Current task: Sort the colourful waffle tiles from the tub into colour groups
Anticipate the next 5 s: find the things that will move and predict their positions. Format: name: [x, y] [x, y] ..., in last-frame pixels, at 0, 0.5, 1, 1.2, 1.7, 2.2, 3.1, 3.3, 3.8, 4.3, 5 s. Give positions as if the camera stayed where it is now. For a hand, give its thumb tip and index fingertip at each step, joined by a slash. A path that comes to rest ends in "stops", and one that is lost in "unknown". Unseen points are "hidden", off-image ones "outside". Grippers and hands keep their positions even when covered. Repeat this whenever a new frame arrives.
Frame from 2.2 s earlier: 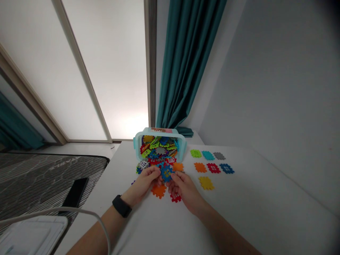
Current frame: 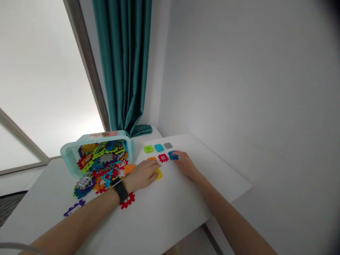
grey tile with white window: [85, 182] [85, 182] [85, 182] [85, 182] [85, 182] [85, 182] [85, 182] [86, 183] [89, 183] [117, 177] [114, 181]
left hand: [158, 174]/[162, 170] [166, 165]/[170, 160] [166, 166]/[168, 160] [166, 166]/[168, 160] [163, 166]/[166, 160] [125, 164]/[129, 164] [79, 187]/[83, 180] [85, 189]/[81, 184] [87, 191]/[86, 181] [112, 186]/[115, 175] [108, 183]/[108, 190]
right hand: [175, 160]/[172, 155] [177, 158]/[172, 152] [177, 158]/[172, 155] [177, 158]/[172, 155] [175, 156]/[171, 147] [147, 153]/[142, 147] [121, 178]/[114, 179] [121, 180]/[113, 181] [121, 179]/[114, 179] [116, 176]/[118, 179] [111, 183]/[120, 186]

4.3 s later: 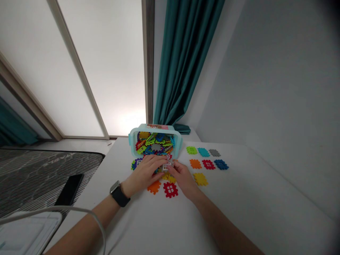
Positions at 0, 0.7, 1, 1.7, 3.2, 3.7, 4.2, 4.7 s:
grey tile with white window: [166, 166] [164, 170] [164, 171] [166, 172] [161, 171] [161, 171] [161, 170] [161, 166]
left hand: [164, 174]/[168, 164] [162, 169]/[159, 175] [162, 170]/[159, 175] [165, 170]/[158, 176] [159, 169]/[154, 176] [161, 173]/[154, 176] [160, 178]/[161, 163] [157, 174]/[157, 162]
right hand: [167, 166]/[166, 168] [163, 170]/[168, 176] [165, 169]/[166, 175] [166, 169]/[169, 174] [164, 170]/[167, 176] [163, 172]/[168, 176] [165, 170]/[168, 176] [167, 174]/[164, 163]

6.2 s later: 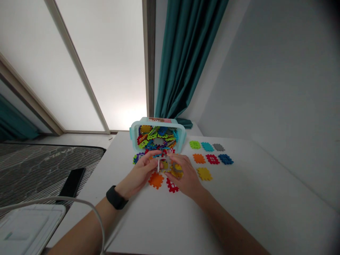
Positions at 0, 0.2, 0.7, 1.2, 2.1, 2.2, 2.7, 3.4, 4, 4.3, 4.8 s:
grey tile with white window: [164, 164] [163, 165] [162, 165] [164, 162] [165, 162] [165, 163] [166, 162] [222, 175] stops
left hand: [159, 160]/[161, 154] [157, 160]/[161, 155] [165, 165]/[158, 168] [159, 170]/[159, 155] [156, 167]/[160, 157] [156, 167]/[160, 157] [157, 167]/[159, 157] [161, 172]/[165, 171] [162, 172]/[165, 171] [160, 171]/[163, 170] [152, 164]/[155, 165]
right hand: [167, 172]/[168, 158] [167, 172]/[168, 158] [166, 173]/[166, 160] [168, 170]/[169, 159] [169, 170]/[169, 160] [169, 170]/[169, 161] [170, 169]/[169, 162] [227, 181]/[222, 175] [227, 180]/[220, 176] [226, 177]/[222, 172] [171, 162]/[167, 159]

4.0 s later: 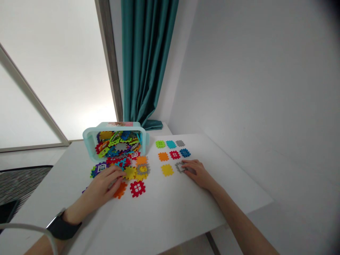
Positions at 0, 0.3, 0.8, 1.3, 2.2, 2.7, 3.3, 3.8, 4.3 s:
left hand: [121, 179]/[126, 177] [119, 178]/[124, 176] [110, 173]/[115, 173] [107, 170]/[111, 170] [113, 173]/[117, 170] [115, 168]/[116, 169] [114, 167]/[116, 163] [113, 167]/[115, 163] [112, 167]/[112, 166]
right hand: [185, 171]/[181, 169] [184, 169]/[181, 165] [131, 166]/[127, 164] [137, 168]/[131, 166] [125, 172]/[121, 172] [124, 171]/[120, 161] [127, 164]/[129, 161] [129, 164]/[127, 163] [130, 163]/[128, 161]

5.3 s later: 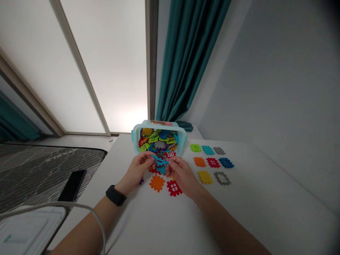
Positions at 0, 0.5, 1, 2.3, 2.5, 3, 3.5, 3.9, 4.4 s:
light blue triangular tile: [160, 161] [158, 164] [161, 165] [237, 179] [238, 181] stops
left hand: [155, 159]/[155, 157] [153, 158]/[154, 155] [155, 158]/[155, 153] [223, 198]/[228, 188] [223, 197]/[228, 188] [223, 193]/[229, 185] [186, 168]/[187, 168] [146, 162]/[149, 160] [135, 181]/[133, 173]
right hand: [168, 162]/[168, 165] [161, 175]/[160, 175] [163, 176]/[162, 171] [241, 188]/[236, 181] [241, 189]/[236, 181] [241, 189]/[238, 180] [207, 171]/[201, 167] [173, 165]/[169, 165] [174, 170]/[168, 171]

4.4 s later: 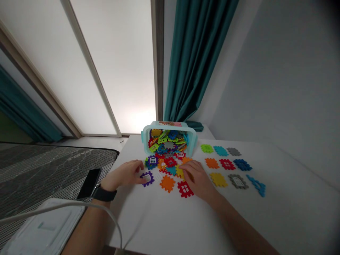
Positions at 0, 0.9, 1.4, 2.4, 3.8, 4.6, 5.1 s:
purple tile with white window: [147, 178] [147, 179] [149, 177] [173, 173] [180, 171] [182, 177] [182, 176]
left hand: [146, 181]/[143, 173] [148, 186]/[147, 176] [152, 179]/[155, 176] [174, 173]/[169, 169] [176, 182]/[175, 166] [179, 184]/[178, 171] [178, 183]/[177, 171]
right hand: [184, 171]/[179, 171] [182, 173]/[177, 174] [183, 173]/[178, 174] [178, 172]/[179, 178] [184, 179]/[184, 163] [176, 179]/[181, 162] [181, 178]/[181, 161]

